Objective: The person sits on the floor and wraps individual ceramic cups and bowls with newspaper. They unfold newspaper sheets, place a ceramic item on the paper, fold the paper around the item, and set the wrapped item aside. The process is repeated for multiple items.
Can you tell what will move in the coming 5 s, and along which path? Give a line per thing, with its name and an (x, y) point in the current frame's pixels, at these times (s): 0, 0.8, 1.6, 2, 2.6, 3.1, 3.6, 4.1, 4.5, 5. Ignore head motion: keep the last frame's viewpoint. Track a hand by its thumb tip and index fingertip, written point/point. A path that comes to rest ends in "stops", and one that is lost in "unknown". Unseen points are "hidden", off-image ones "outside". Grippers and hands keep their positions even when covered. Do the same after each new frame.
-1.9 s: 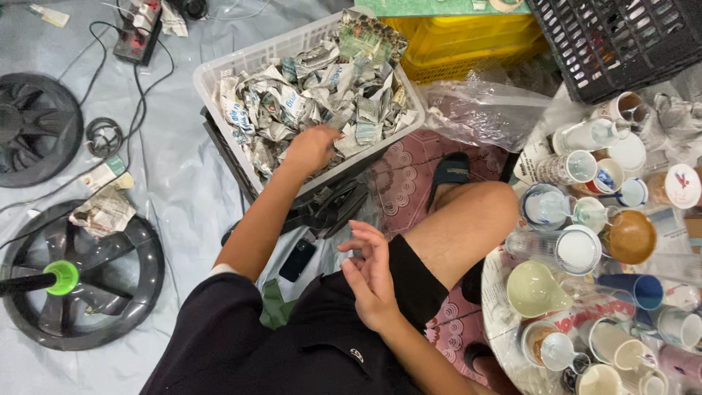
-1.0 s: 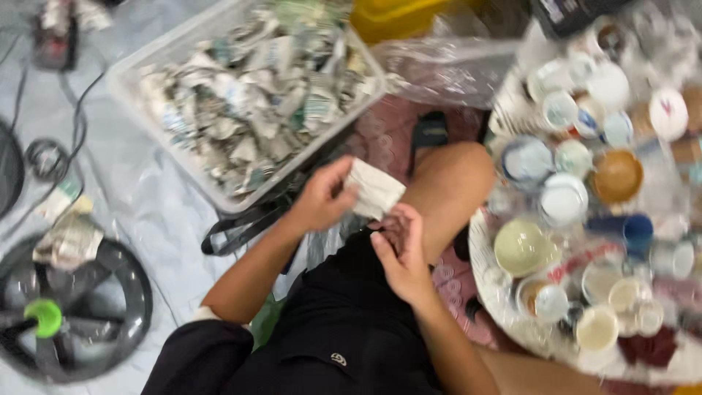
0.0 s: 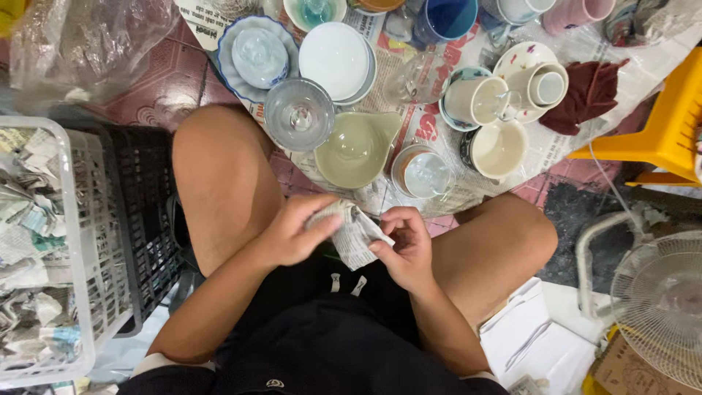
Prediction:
newspaper sheet with red GÒN masthead: (353, 233) (356, 253) (379, 245) (368, 219) (275, 236) (255, 269) (234, 284) (214, 250) (217, 273) (246, 251)
left hand: (339, 216)/(350, 205) (365, 225)/(360, 212) (361, 245)/(362, 233) (324, 220)/(329, 221) (172, 204)/(192, 187) (169, 253)/(152, 227) (183, 296)/(167, 273) (127, 276)/(78, 282) (274, 296)/(274, 263) (262, 258)/(227, 218)
right hand: (368, 242)/(385, 213) (369, 226)/(366, 223) (422, 251)/(402, 222) (410, 237)/(427, 209) (381, 213)/(379, 199) (360, 222)/(349, 220) (300, 306)/(306, 245) (312, 237)/(310, 222) (309, 238)/(310, 224) (312, 237)/(311, 231)

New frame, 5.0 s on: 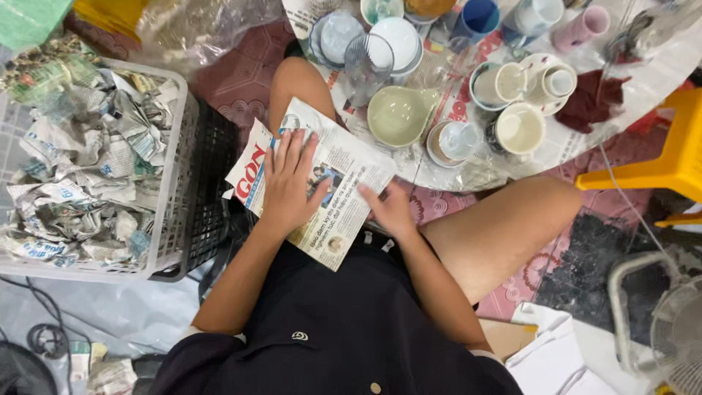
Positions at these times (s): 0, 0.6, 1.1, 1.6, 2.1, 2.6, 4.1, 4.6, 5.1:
newspaper sheet with red GÒN masthead: (313, 184) (326, 176) (330, 170) (334, 170) (334, 174) (322, 181) (322, 171) (307, 161) (299, 166)
small white dish with blue rim: (393, 44) (393, 44) (393, 44) (393, 44) (403, 47) (386, 94) hidden hidden hidden
left hand: (328, 183)/(312, 138) (341, 176)/(325, 137) (342, 166)/(337, 127) (338, 162)/(340, 130) (335, 164)/(339, 136) (325, 166)/(328, 141) (317, 222)/(312, 186) (313, 221)/(311, 194) (303, 160)/(290, 92)
right hand: (363, 191)/(362, 189) (441, 106)/(438, 98) (412, 33)/(418, 17) (416, 36)/(415, 35) (429, 39)/(425, 22) (408, 80)/(404, 65) (372, 180)/(382, 165) (314, 212)/(308, 179) (320, 230)/(292, 192)

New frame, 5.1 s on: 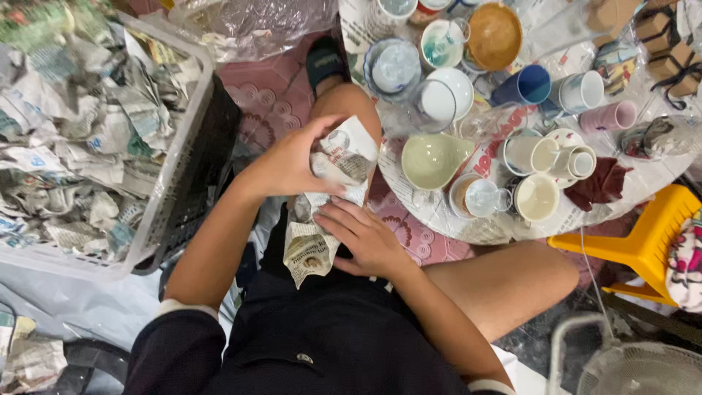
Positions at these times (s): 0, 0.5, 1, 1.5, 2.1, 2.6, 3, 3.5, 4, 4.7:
newspaper sheet with red GÒN masthead: (331, 192) (324, 226) (319, 224) (332, 203) (323, 198) (315, 187) (320, 194) (317, 191) (322, 195) (320, 196)
left hand: (341, 190)/(345, 117) (309, 208)/(341, 199) (310, 212)/(333, 193) (321, 242)/(325, 204) (314, 211)/(311, 197) (312, 219)/(323, 216) (310, 235)/(317, 224) (303, 225)/(311, 217) (305, 226)/(311, 215) (311, 220)/(306, 198)
right hand: (333, 258)/(317, 216) (342, 240)/(319, 221) (325, 242)/(318, 219) (326, 202)/(339, 206) (329, 225)/(329, 205) (336, 217)/(325, 202) (337, 229)/(325, 209) (330, 224)/(325, 207) (333, 225)/(335, 211) (336, 211)/(336, 193)

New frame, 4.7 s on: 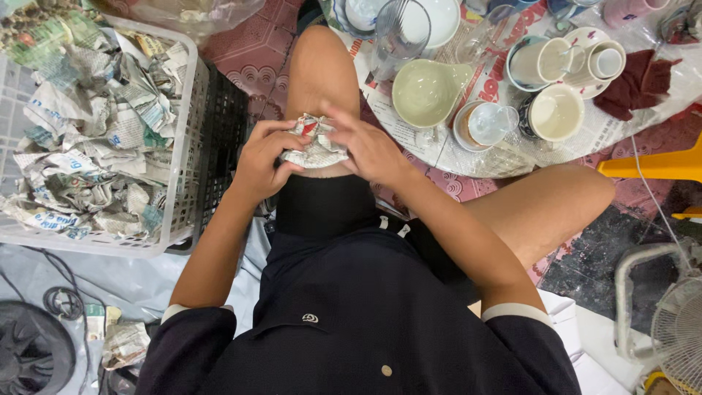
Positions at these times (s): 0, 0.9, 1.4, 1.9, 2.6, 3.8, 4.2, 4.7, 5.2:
newspaper sheet with red GÒN masthead: (314, 144) (678, 64) outside outside stops
left hand: (308, 168)/(300, 147) (565, 143)/(598, 72) (555, 116)/(607, 80) (540, 118)/(580, 85) (508, 106)/(549, 59) (210, 171)/(203, 166) (140, 164)/(137, 172) (152, 166)/(151, 175) (169, 117)/(160, 119)
right hand: (335, 159)/(328, 137) (637, 94)/(653, 80) outside outside outside (264, 181)/(249, 162) (269, 192)/(250, 172) (269, 199)/(252, 182) (270, 195)/(254, 180)

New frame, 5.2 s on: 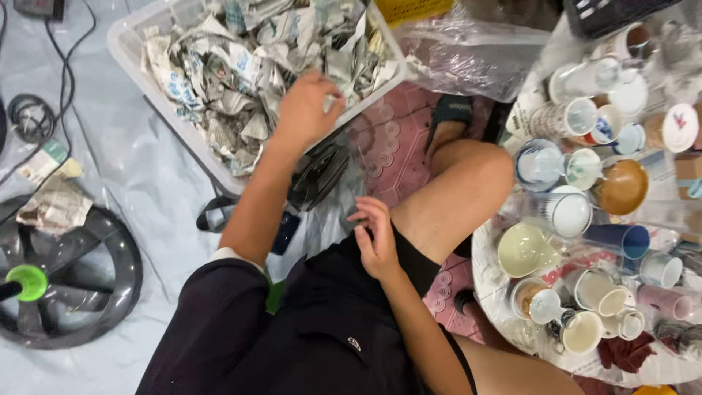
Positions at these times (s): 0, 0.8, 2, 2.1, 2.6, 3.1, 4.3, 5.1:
newspaper sheet with green photo: hidden (408, 146) (447, 280) (446, 281) (456, 281) (470, 280) (484, 290) (495, 292)
left hand: (344, 103)/(335, 97) (399, 138)/(399, 111) (465, 268)/(472, 285) (467, 271)/(472, 286) (451, 277)/(460, 273) (470, 273)/(468, 272) (477, 276)/(470, 275) (483, 299)/(470, 292)
right hand: (358, 226)/(360, 205) (381, 220)/(378, 202) (438, 283)/(421, 278) (443, 285)/(429, 275) (465, 291)/(446, 281) (459, 294)/(473, 280) (481, 302)/(479, 295) (471, 298)/(503, 314)

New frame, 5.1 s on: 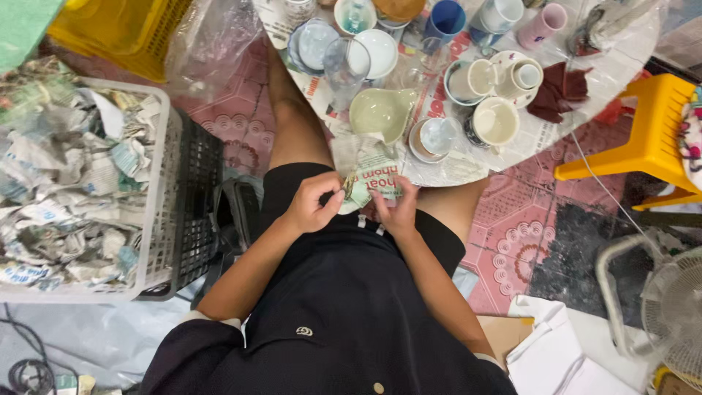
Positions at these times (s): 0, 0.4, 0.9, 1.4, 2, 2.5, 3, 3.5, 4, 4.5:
newspaper sheet with green photo: (366, 176) (346, 165) (312, 156) (314, 150) (295, 184) (298, 190) (298, 196) (305, 195) (292, 202) (271, 205)
left hand: (343, 195)/(334, 199) (317, 191)/(307, 200) (238, 171)/(246, 183) (255, 173)/(258, 164) (254, 165)/(256, 159) (243, 166)/(246, 165) (240, 156)/(244, 142) (263, 140)/(266, 137) (257, 150)/(255, 146) (242, 176)/(214, 174)
right hand: (376, 193)/(401, 180) (366, 189)/(393, 163) (380, 166)/(384, 155) (383, 167)/(390, 146) (354, 185)/(352, 175) (348, 195)/(352, 192) (349, 205)/(349, 195) (343, 224)/(347, 211) (347, 221)/(344, 213) (337, 213)/(333, 212)

